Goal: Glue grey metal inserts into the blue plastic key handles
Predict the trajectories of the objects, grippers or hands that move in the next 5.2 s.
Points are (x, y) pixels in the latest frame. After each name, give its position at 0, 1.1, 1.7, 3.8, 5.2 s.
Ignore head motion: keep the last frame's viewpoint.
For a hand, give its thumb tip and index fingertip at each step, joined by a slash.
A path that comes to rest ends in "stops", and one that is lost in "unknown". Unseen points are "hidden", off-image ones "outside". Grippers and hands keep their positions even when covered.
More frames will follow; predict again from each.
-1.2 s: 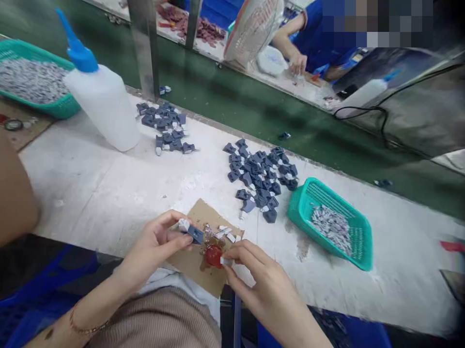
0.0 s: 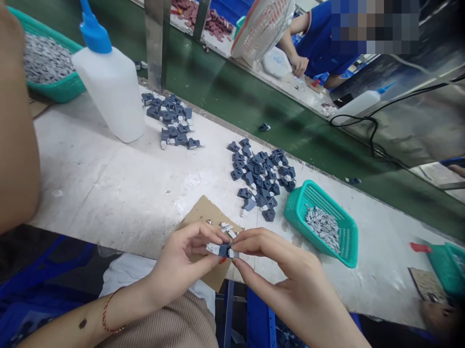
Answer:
blue plastic key handle: (264, 127) (264, 127) (264, 127) (206, 80) (243, 161)
left hand: (227, 254)/(221, 247) (226, 253)/(222, 243) (229, 248)/(219, 239) (209, 86)/(204, 80) (228, 172)/(215, 172)
right hand: (240, 255)/(233, 255) (242, 250)/(236, 258) (244, 250)/(235, 253) (346, 237)/(330, 228) (308, 207)/(302, 212)

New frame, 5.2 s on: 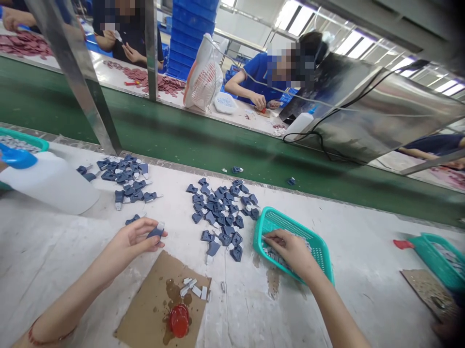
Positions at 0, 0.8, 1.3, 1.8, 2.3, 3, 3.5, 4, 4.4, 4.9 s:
blue plastic key handle: (156, 232) hidden hidden (160, 220) (109, 300) (81, 333) (48, 347) outside outside (110, 341)
small grey insert: hidden hidden hidden hidden hidden (178, 323) (179, 316) (180, 309) (158, 323) (154, 316)
blue plastic key handle: (238, 170) (226, 165) (202, 187) hidden hidden hidden hidden hidden hidden hidden
left hand: (164, 231)/(159, 228) (227, 167)/(224, 162) (209, 190)/(206, 184) (182, 209)/(184, 205) (146, 261)/(156, 255) (130, 286)/(146, 280) (125, 307)/(132, 284) (132, 311)/(134, 291) (152, 321)/(148, 305) (155, 315)/(151, 303)
right hand: (265, 236)/(263, 241) (268, 234)/(265, 237) (266, 235)/(263, 236) (265, 239)/(264, 243) (262, 239)/(262, 240) (186, 323)/(178, 332) unknown

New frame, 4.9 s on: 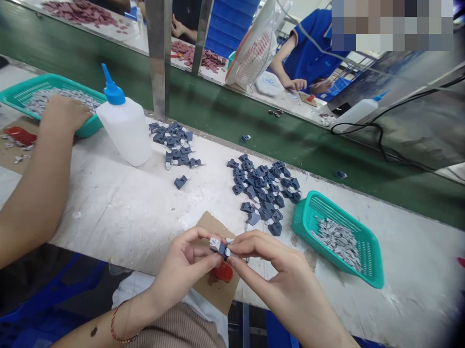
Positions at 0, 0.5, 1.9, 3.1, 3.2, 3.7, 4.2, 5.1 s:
blue plastic key handle: (220, 247) (220, 247) (286, 106) (246, 113) (235, 107) stops
blue plastic key handle: (246, 138) (246, 138) (246, 138) (241, 129) (241, 128) hidden hidden hidden
small grey insert: hidden hidden hidden hidden hidden hidden (297, 265) (282, 259)
blue plastic key handle: (341, 174) (341, 174) (341, 174) (341, 174) (341, 174) (320, 134) (321, 143) hidden
left hand: (225, 254)/(218, 245) (225, 251)/(217, 243) (244, 146)/(242, 145) (224, 122)/(219, 123) (238, 132)/(233, 132) (282, 149)/(278, 146) (271, 159)/(268, 155) unknown
right hand: (235, 253)/(232, 261) (231, 254)/(225, 252) (314, 206)/(308, 185) (313, 223)/(307, 228) (314, 223)/(308, 229) (322, 229)/(315, 234) (305, 263)/(297, 266) (300, 266)/(283, 260)

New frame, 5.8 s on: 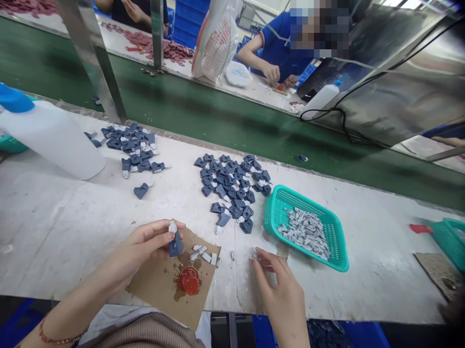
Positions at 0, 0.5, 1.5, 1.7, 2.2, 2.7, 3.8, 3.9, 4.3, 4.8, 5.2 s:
blue plastic key handle: (175, 242) (173, 246) (168, 256) (165, 259) (161, 267) (161, 273) (148, 285) (149, 284) (150, 290) (167, 281) (190, 216)
small grey insert: (254, 253) (252, 256) (246, 259) (219, 272) (188, 281) (206, 276) (184, 277) (185, 278) (187, 285) (194, 280) (200, 219)
left hand: (177, 227)/(186, 226) (169, 240)/(181, 231) (174, 256)/(177, 250) (172, 260)/(174, 253) (169, 267)/(171, 259) (177, 273)/(177, 263) (180, 281)/(179, 269) (181, 280)/(179, 269) (183, 285)/(179, 269) (192, 278)/(188, 264) (196, 211)/(196, 203)
right hand: (257, 260)/(254, 252) (257, 259)/(253, 257) (247, 261)/(248, 261) (225, 276)/(223, 273) (196, 284)/(188, 288) (207, 279)/(207, 278) (186, 283)/(181, 279) (187, 286)/(182, 276) (189, 256)/(177, 251) (193, 247)/(172, 246) (222, 213)/(203, 204)

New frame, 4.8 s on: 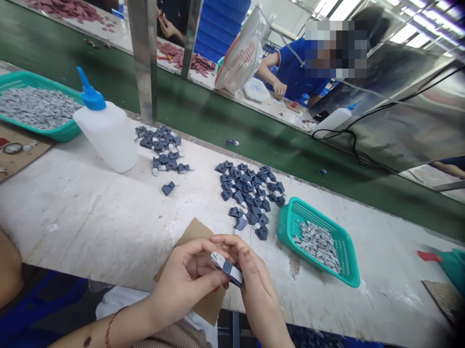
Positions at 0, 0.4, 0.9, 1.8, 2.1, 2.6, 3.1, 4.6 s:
blue plastic key handle: (228, 269) (242, 216) (213, 169) (183, 119) (183, 119) (183, 119) hidden hidden
small grey insert: (236, 275) (237, 220) hidden hidden hidden hidden hidden hidden
blue plastic key handle: (232, 142) (232, 142) (232, 142) (208, 208) (187, 245) (189, 255) (195, 260) (192, 265)
small grey insert: hidden hidden hidden (302, 239) (258, 257) (258, 257) (246, 262) (255, 264)
left hand: (232, 273)/(226, 260) (233, 213)/(232, 206) (221, 131)/(218, 122) (216, 210)/(201, 200) (196, 247)/(188, 239) (196, 261)/(191, 249) (196, 262)/(192, 252) (194, 268)/(191, 259)
right hand: (236, 244)/(212, 242) (259, 218)/(235, 208) (348, 274)/(333, 262) (298, 239)/(296, 239) (258, 257)/(259, 258) (260, 257)/(256, 252) (251, 265)/(250, 265) (256, 265)/(260, 258)

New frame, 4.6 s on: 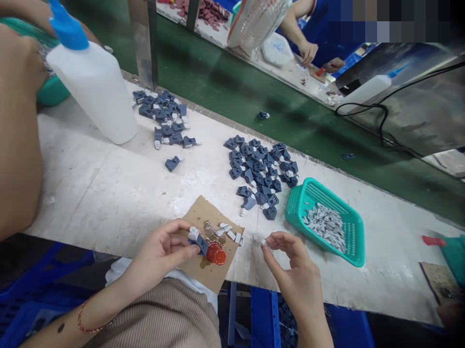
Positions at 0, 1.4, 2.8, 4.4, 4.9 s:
small grey insert: (264, 243) (232, 255) hidden hidden hidden
left hand: (201, 245)/(198, 236) (206, 253)/(204, 241) (214, 240)/(207, 230) (194, 67)/(187, 57) (269, 102)/(263, 98)
right hand: (264, 244)/(269, 237) (239, 255)/(250, 240) (232, 287)/(244, 226) unknown

